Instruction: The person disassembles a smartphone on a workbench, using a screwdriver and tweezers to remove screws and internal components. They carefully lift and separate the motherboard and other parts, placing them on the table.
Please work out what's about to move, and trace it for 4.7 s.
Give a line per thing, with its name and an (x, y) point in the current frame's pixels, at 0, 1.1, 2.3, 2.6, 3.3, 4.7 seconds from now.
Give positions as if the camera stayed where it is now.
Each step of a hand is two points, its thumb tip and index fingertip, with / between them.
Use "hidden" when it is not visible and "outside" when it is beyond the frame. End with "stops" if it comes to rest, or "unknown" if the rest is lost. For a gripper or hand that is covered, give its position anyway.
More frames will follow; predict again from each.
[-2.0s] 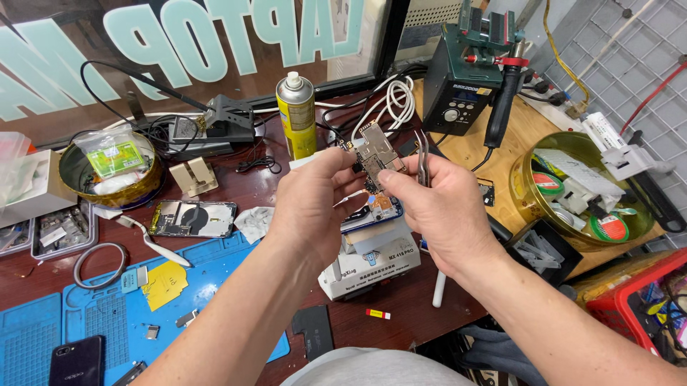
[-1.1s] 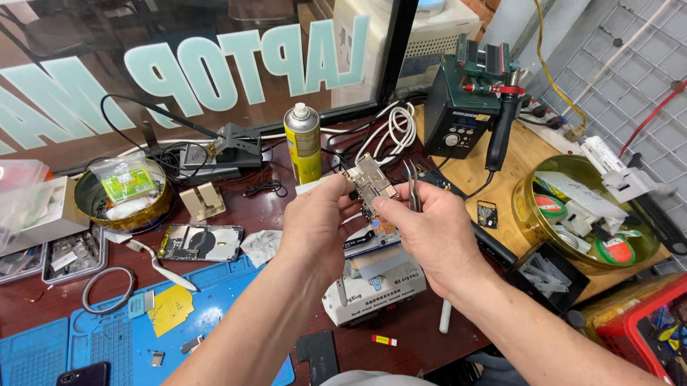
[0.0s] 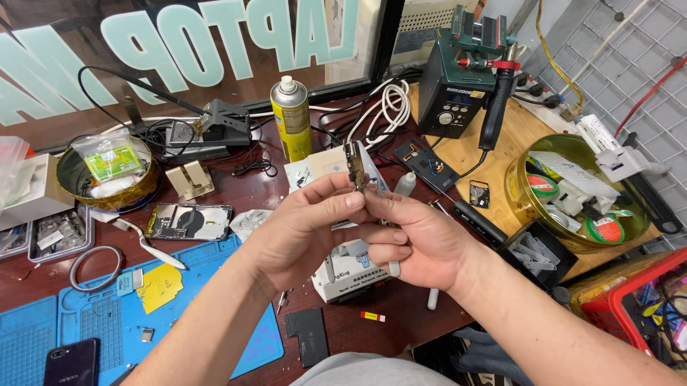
phone motherboard: (355, 166) (471, 168) (447, 170) stops
blue phone frame with flex cables: (362, 213) (362, 213) (350, 208) (347, 211) stops
curved metal tweezers: hidden hidden (420, 196) (411, 204) (410, 205) (381, 184)
left hand: (356, 196)/(363, 188) (360, 162)/(359, 156) (340, 245)/(321, 201) (339, 244)/(317, 201) (347, 244)/(332, 204) (363, 247)/(333, 206)
right hand: (374, 193)/(364, 199) (475, 171)/(483, 171) (406, 204)/(404, 208) (393, 213)/(391, 214) (392, 219)/(392, 216) (383, 192)/(388, 187)

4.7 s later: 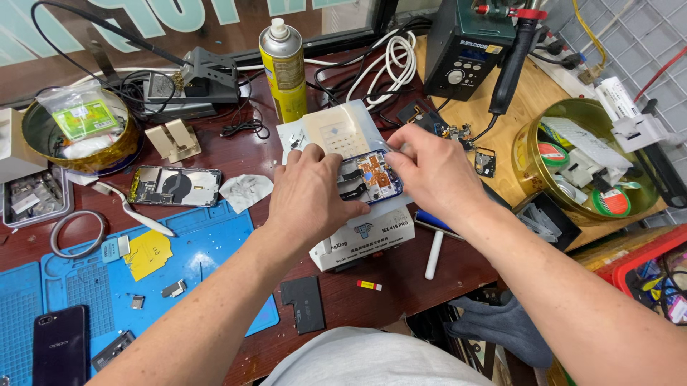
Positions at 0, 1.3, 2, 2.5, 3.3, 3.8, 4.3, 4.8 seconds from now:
blue phone frame with flex cables: (355, 180) (356, 181) (370, 163) (374, 166) (372, 177) (352, 176) (351, 182) (349, 181)
curved metal tweezers: (389, 149) (407, 156) (438, 110) (434, 91) (427, 95) (377, 113) hidden hidden
left hand: (367, 215)/(336, 171) (367, 217)/(330, 169) (345, 146)/(357, 124) (342, 150)/(352, 112) (360, 162)/(366, 127) (334, 173)/(336, 176) (327, 182)/(322, 173) (331, 182)/(329, 160)
right hand: (391, 158)/(396, 152) (390, 164)/(391, 170) (419, 118)/(418, 126) (412, 104)/(415, 109) (406, 111)/(408, 116) (382, 116)/(379, 122) (348, 169)/(349, 167) (346, 167)/(349, 164)

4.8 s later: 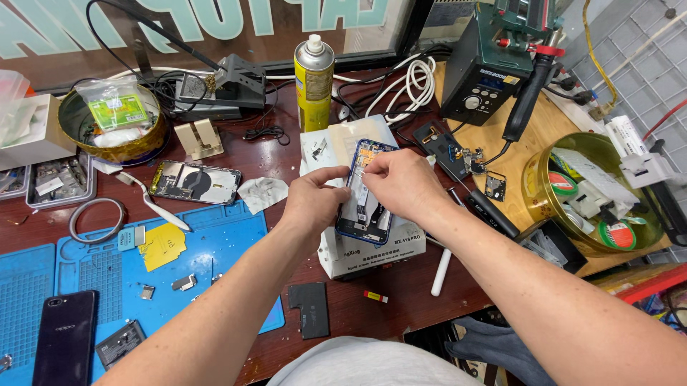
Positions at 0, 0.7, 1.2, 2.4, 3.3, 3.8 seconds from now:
left hand: (350, 192)/(349, 171) (352, 195)/(353, 172) (351, 195)/(352, 171) (348, 176)/(345, 169) (342, 175)/(346, 170) (344, 170)/(346, 163)
right hand: (366, 179)/(369, 176) (363, 180)/(369, 182) (361, 183)/(371, 183) (379, 169)/(381, 168) (366, 182)/(367, 181) (366, 173)/(368, 175)

